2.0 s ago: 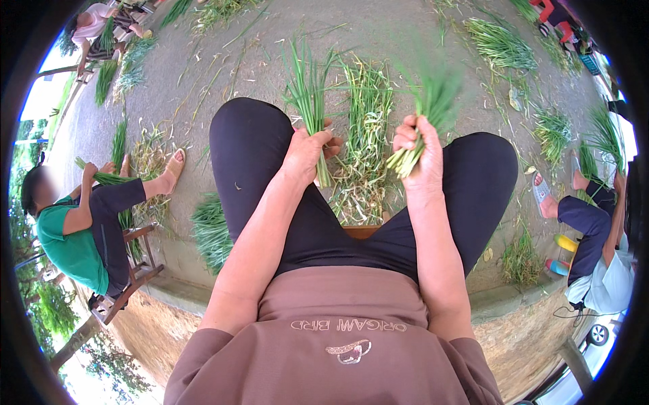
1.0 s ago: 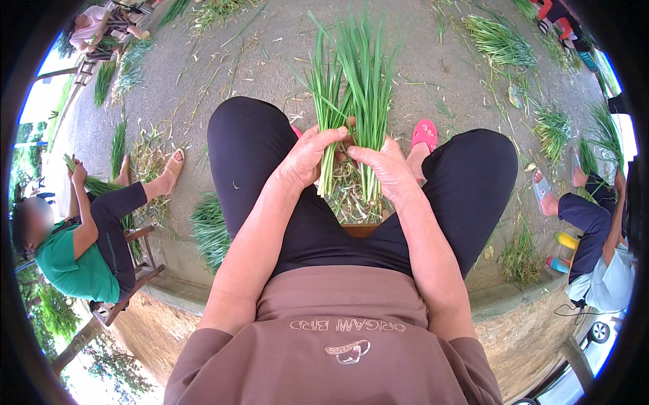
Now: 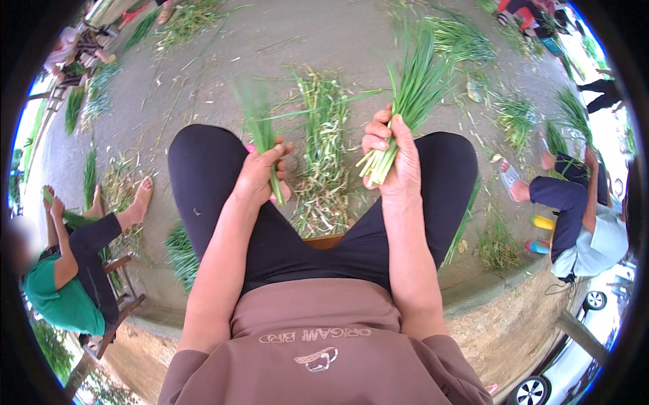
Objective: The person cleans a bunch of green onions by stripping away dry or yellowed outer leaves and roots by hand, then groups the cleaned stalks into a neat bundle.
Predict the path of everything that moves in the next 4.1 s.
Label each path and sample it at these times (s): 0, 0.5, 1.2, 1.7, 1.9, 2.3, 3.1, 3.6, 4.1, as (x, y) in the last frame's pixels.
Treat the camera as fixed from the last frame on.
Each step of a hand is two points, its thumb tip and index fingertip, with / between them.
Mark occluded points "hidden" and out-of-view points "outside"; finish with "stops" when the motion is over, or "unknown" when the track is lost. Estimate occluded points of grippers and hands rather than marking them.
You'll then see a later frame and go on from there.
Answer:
large bunch of green onions: (408, 106) (395, 121) (381, 119) (344, 122) (347, 124) (351, 114) (374, 47) (380, 40) (346, 41)
small bunch of green onions: (264, 137) (227, 137) (270, 134) (280, 140) (274, 135) (289, 93) (277, 50) (302, 43) (274, 56)
left hand: (282, 146)/(284, 140) (234, 123)/(238, 117) (292, 134)/(297, 128) (287, 141)/(296, 139) (283, 133)/(290, 127) (295, 89)/(303, 84) (302, 52)/(305, 48) (319, 56)/(322, 50) (293, 51)/(295, 52)
right hand: (398, 120)/(389, 109) (388, 115)/(381, 115) (334, 132)/(334, 134) (327, 135)/(321, 138) (327, 132)/(324, 146) (326, 121)/(314, 121) (353, 52)/(352, 55) (353, 53)/(354, 54) (329, 56)/(325, 57)

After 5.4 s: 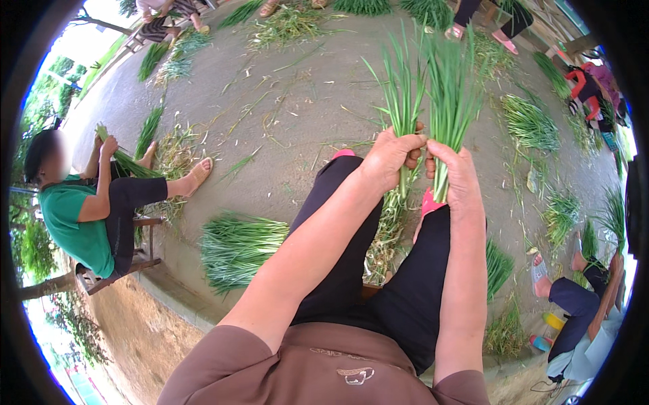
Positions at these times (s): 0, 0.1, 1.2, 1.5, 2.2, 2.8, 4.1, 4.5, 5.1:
large bunch of green onions: (448, 116) (447, 117) (445, 123) (441, 126) (464, 127) (442, 123) (467, 126) (430, 122) (432, 122)
small bunch of green onions: (404, 119) (403, 122) (394, 113) (399, 115) (386, 110) (392, 111) (380, 124) (374, 113) (395, 118)
left hand: (425, 137)/(422, 128) (422, 135)/(420, 127) (416, 141)/(415, 136) (417, 143)/(416, 140) (404, 131)/(405, 123) (415, 141)/(412, 133) (390, 113)/(401, 113) (390, 114)/(402, 113) (402, 122)/(412, 122)
right hand: (432, 142)/(430, 144) (432, 140)/(429, 142) (422, 153)/(421, 138) (423, 157)/(420, 143) (443, 148)/(442, 141) (426, 151)/(425, 141) (447, 134)/(443, 132) (410, 153)/(413, 142) (408, 151)/(408, 140)

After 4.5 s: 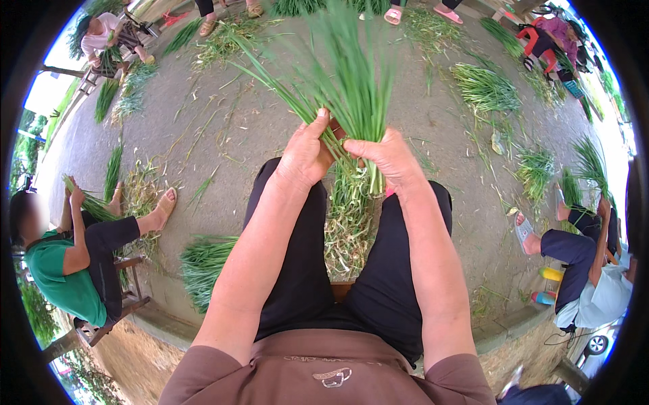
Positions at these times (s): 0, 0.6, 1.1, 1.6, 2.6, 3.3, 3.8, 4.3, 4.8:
large bunch of green onions: (363, 106) (366, 106) (376, 103) (377, 104) (369, 105) (377, 105) (386, 105) (389, 104) (396, 108)
small bunch of green onions: (306, 111) (327, 111) (313, 112) (319, 111) (323, 112) (324, 110) (329, 107) (335, 105) (343, 104)
left hand: (321, 108)/(336, 105) (334, 114)/(346, 111) (331, 118)/(333, 113) (341, 119)/(333, 118) (341, 118)/(338, 120) (345, 119)/(340, 118) (351, 122)/(348, 121) (359, 125)/(355, 121) (364, 130)/(360, 126)
right hand: (347, 144)/(350, 131) (345, 142)/(345, 130) (360, 127)/(360, 122) (358, 129)/(359, 124) (352, 136)/(350, 123) (360, 129)/(360, 123) (367, 124)/(366, 119) (371, 124)/(369, 120) (382, 116)/(373, 115)

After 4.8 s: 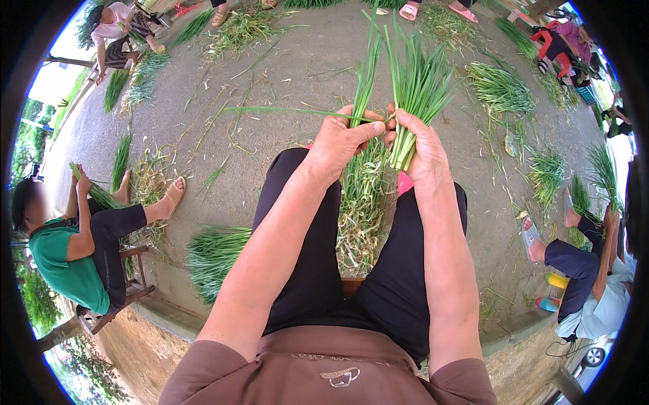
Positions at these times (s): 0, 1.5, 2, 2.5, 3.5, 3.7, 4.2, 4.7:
large bunch of green onions: (416, 103) (456, 105) (454, 98) (421, 95) (403, 100) (399, 101) (391, 104) (386, 107)
small bunch of green onions: (362, 96) (354, 135) (363, 107) (357, 98) (359, 104) (360, 106) (359, 109) hidden
left hand: (382, 124)/(379, 119) (347, 157)/(343, 148) (368, 121)/(374, 126) (365, 105)/(378, 104) (365, 108)/(378, 105) (363, 107)/(375, 105) (368, 113)/(374, 115) (374, 115)/(379, 120)
right hand: (401, 110)/(392, 109) (439, 108)/(438, 107) (431, 98)/(430, 92) (391, 102)/(398, 97) (385, 127)/(381, 110) (381, 127)/(377, 106) (375, 127)/(374, 110) (375, 129)/(368, 122)

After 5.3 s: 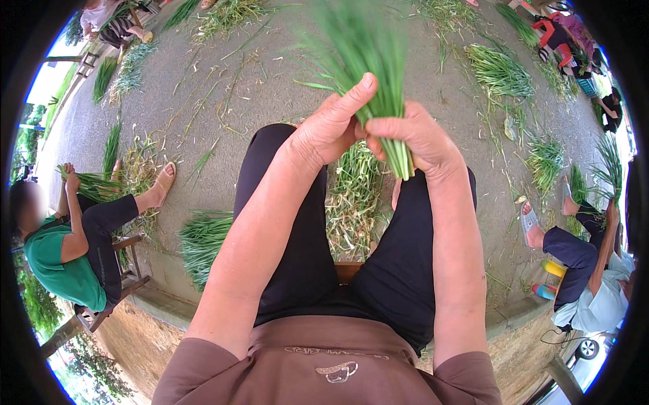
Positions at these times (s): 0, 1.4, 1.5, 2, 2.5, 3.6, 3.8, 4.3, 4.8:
large bunch of green onions: (377, 86) (322, 93) (325, 95) (347, 110) (368, 111) (416, 94) (412, 94) (451, 91) (344, 66)
left hand: (370, 79)/(391, 91) (318, 66)/(317, 64) (312, 66)/(309, 61) (282, 68)/(281, 58) (258, 69)/(264, 55) (257, 72)/(253, 62) (234, 70)/(228, 63) (281, 65)/(284, 63) (377, 74)/(384, 82)
right hand: (374, 123)/(368, 120) (383, 154)/(384, 135) (395, 158)/(396, 137) (435, 175)/(437, 158) (453, 177)/(456, 160) (478, 153)/(484, 136) (471, 153)/(478, 136) (461, 140)/(468, 134) (365, 121)/(369, 120)

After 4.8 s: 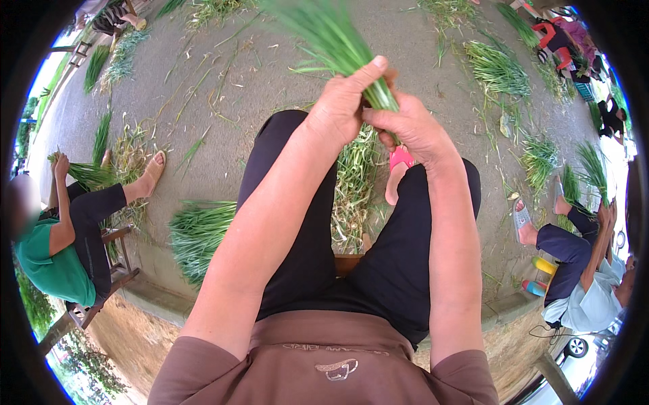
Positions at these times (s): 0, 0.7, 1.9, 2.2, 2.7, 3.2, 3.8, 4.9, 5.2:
large bunch of green onions: (347, 53) (301, 54) (324, 51) (356, 51) (408, 63) (435, 62) (438, 70) (473, 82) (458, 79)
left hand: (381, 62)/(387, 71) (351, 56)/(343, 47) (348, 64)/(349, 64) (370, 90)/(371, 82) (396, 113)/(384, 93) (404, 106)/(393, 116) (326, 59)/(356, 72) (356, 76)/(356, 86) (362, 80)/(357, 83)
right hand: (367, 109)/(370, 108) (383, 73)/(396, 59) (369, 77)/(370, 81) (372, 74)/(357, 83) (382, 76)/(380, 72) (401, 72)/(391, 64) (405, 67)/(405, 57) (443, 68)/(443, 66) (430, 73)/(429, 71)

